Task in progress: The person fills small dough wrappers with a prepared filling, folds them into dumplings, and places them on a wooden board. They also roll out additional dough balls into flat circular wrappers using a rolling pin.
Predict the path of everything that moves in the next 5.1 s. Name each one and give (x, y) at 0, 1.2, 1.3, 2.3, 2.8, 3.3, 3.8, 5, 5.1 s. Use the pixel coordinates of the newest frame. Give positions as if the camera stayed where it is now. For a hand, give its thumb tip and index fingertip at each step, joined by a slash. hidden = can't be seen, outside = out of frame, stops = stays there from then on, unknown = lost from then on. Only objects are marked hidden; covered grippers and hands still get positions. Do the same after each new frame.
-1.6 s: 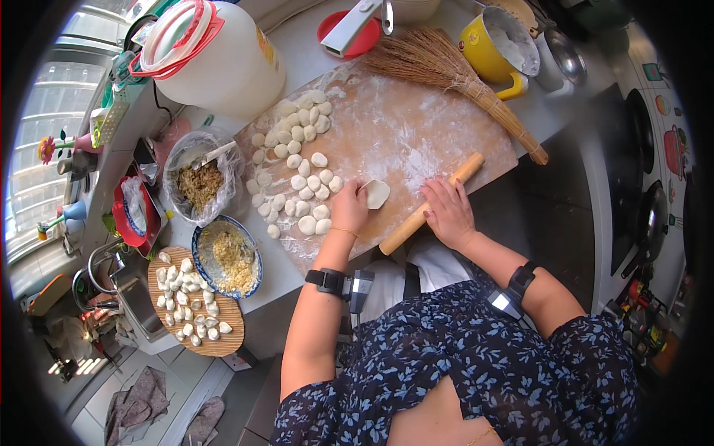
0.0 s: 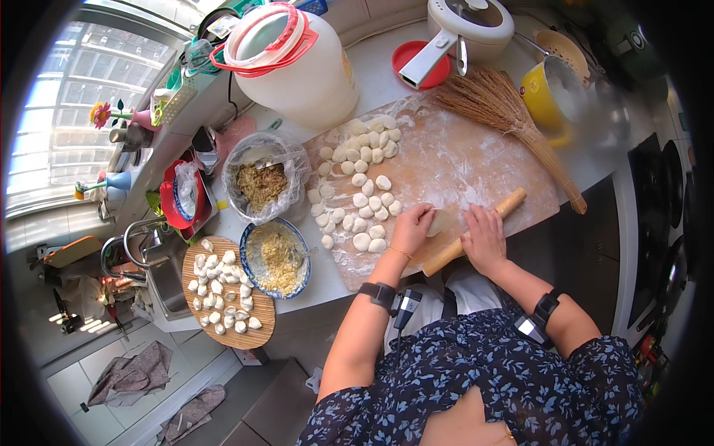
wooden rolling pin: (475, 232) (472, 228) (475, 231) (470, 228) (465, 211) (465, 223) (462, 219) (468, 227) (469, 227)
white dough piece: (440, 223) (420, 159) stops
white dough piece: (377, 245) (440, 233) (440, 231) (418, 207) (425, 220) (432, 233) (423, 232) (451, 132) (451, 132)
left hand: (428, 209)/(426, 204) (433, 222)/(431, 218) (434, 224)/(431, 219) (411, 200)/(407, 199) (431, 224)/(427, 222) (424, 226)/(421, 222) (416, 222)/(412, 218) (412, 204)/(402, 183) (429, 201)/(411, 175)
right hand: (453, 225)/(455, 200) (456, 213)/(458, 191) (456, 212)/(458, 189) (459, 232)/(458, 212) (441, 205)/(445, 181) (446, 221)/(449, 195) (437, 212)/(440, 187) (453, 233)/(453, 212) (453, 233)/(452, 211)

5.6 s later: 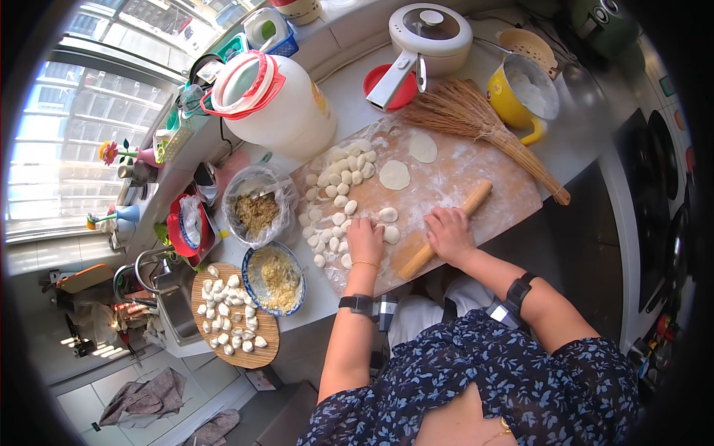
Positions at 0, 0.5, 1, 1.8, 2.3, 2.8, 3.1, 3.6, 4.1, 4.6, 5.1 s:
wooden rolling pin: (446, 230) (434, 224) (438, 225) (443, 224) (449, 240) (441, 232) (435, 224) (443, 228) (428, 210) (435, 212) (427, 247)
white dough piece: (390, 234) (375, 237) (394, 249) (386, 247) (381, 246) (389, 244) (393, 243) (401, 242) (372, 266) hidden hidden
left hand: (381, 229)/(371, 223) (365, 233)/(365, 230) (390, 245)/(391, 241) (412, 242)/(409, 242) (375, 246)/(370, 244) (406, 243)/(403, 242) (408, 243)/(408, 239) (395, 239)/(390, 237) (371, 267)/(369, 257) (421, 250)/(416, 245) (405, 273)/(404, 270)
right hand: (429, 234)/(428, 217) (402, 243)/(386, 231) (425, 222)/(423, 207) (418, 224)/(417, 199) (440, 242)/(438, 222) (415, 228)/(413, 202) (404, 216)/(404, 192) (424, 223)/(432, 224) (521, 86)/(525, 84) (525, 101)/(528, 100) (504, 112)/(501, 111)

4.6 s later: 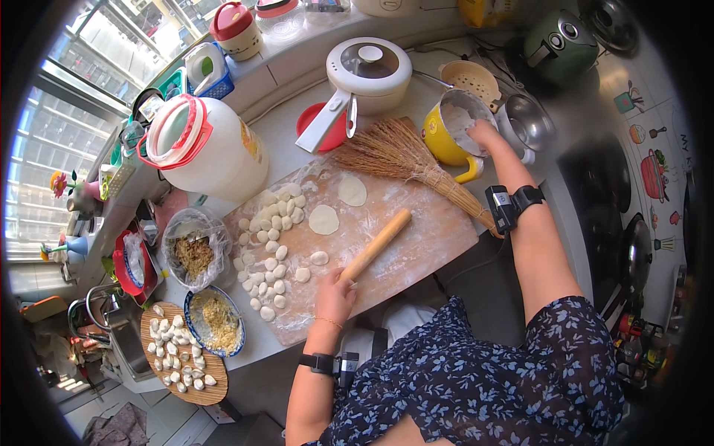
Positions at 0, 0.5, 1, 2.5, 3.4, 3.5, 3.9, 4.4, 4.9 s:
wooden rolling pin: (368, 252) (361, 286) (361, 285) (376, 261) (387, 273) (385, 273) (376, 256) (375, 261) (383, 279)
white dough piece: (319, 258) (319, 258) (319, 258) (319, 258) (336, 276) (338, 278) (345, 285) (341, 285) (338, 286)
left hand: (355, 290)/(350, 285) (340, 313)/(339, 310) (342, 312)/(340, 309) (343, 278)/(340, 277) (331, 234)/(325, 227) (328, 256)/(323, 251) (342, 272)/(342, 271) (339, 274)/(336, 273) (334, 277)/(331, 277)
right hand: (464, 134)/(468, 133) (439, 150)/(437, 149) (366, 281)/(356, 265) (352, 261)/(349, 235) (373, 277)/(373, 259) (372, 277)/(372, 260) (348, 244)/(344, 226) (349, 252)/(349, 226) (363, 274)/(361, 249)

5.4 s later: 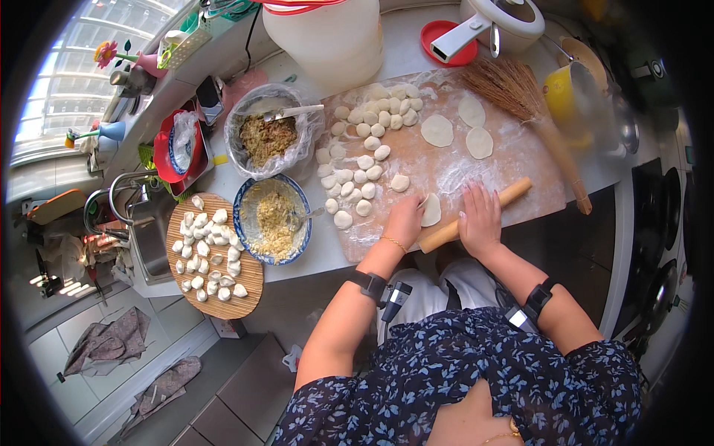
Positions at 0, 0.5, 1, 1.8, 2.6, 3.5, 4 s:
wooden rolling pin: (475, 215) (471, 202) (469, 211) (468, 190) (464, 193) (466, 201) (466, 209)
white dough piece: (428, 210) (430, 178) (430, 144) stops
white dough piece: (399, 183) (399, 183) (399, 184) hidden hidden hidden (411, 144)
left hand: (425, 203)/(422, 201) (425, 212)/(418, 207) (396, 181)/(389, 175) (429, 202)/(423, 201) (423, 205)/(419, 201) (422, 202)/(418, 201) (406, 205)/(405, 201)
right hand: (450, 199)/(454, 171) (447, 196)/(453, 167) (457, 217)/(461, 197) (441, 185)/(448, 158) (435, 192)/(441, 165) (438, 197)/(442, 171) (451, 205)/(453, 185)

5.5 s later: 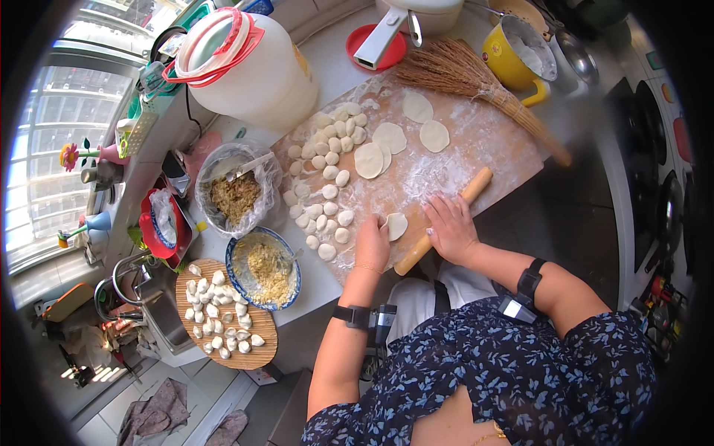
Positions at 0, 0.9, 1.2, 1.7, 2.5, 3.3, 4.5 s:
wooden rolling pin: (444, 221) (440, 219) (432, 212) (437, 213) hidden (421, 198) (430, 212)
white dough piece: (341, 235) (341, 235) (341, 235) (341, 235) (341, 235) (341, 235) (395, 235)
white dough piece: (394, 226) (383, 226) (386, 229) (359, 185) stops
white dough piece: (346, 217) (346, 217) (346, 217) (392, 222) hidden hidden (369, 204)
left hand: (391, 226)/(386, 225) (374, 224)/(369, 222) (378, 219)/(371, 214) (388, 227)/(384, 223) (387, 219)/(381, 217) (379, 219)/(374, 215) (391, 224)/(388, 223)
right hand: (420, 220)/(416, 194) (409, 219)/(404, 192) (402, 215)/(398, 190) (421, 217)/(417, 199) unknown

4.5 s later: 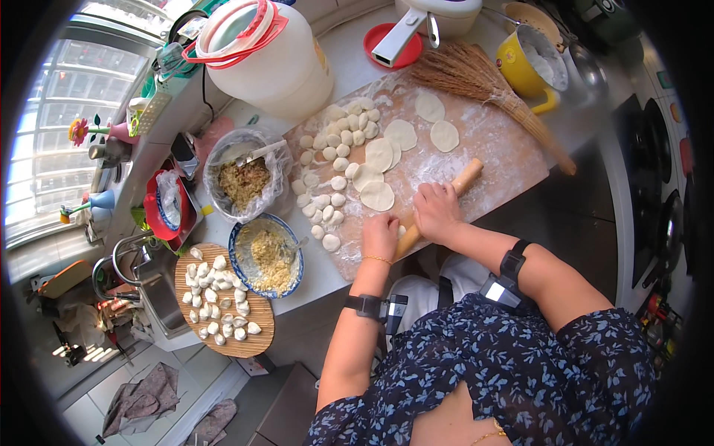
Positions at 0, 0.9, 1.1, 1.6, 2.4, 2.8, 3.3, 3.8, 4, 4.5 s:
wooden rolling pin: (436, 210) (436, 218) (426, 200) (422, 197) (424, 201) (465, 198) (481, 169) stops
white dough piece: (400, 230) (395, 238) hidden hidden hidden (374, 239) (318, 318) (254, 339) (239, 342) (235, 319)
left hand: (396, 220)/(393, 219) (394, 228)/(390, 227) (392, 226)/(388, 226) (387, 221)/(383, 223) (379, 231)/(376, 229) (354, 236)/(361, 226) (312, 309)/(311, 294) (283, 315)/(284, 304) (274, 316)/(278, 304) (264, 289)/(269, 277)
right hand: (416, 210)/(418, 200) (413, 215)/(408, 190) (396, 200)/(392, 176) (388, 197)/(384, 171) (390, 211)/(389, 180) (468, 207)/(457, 199) (405, 191)/(395, 175) (291, 240)/(294, 236) (291, 261)/(292, 254) (305, 225)/(301, 230)

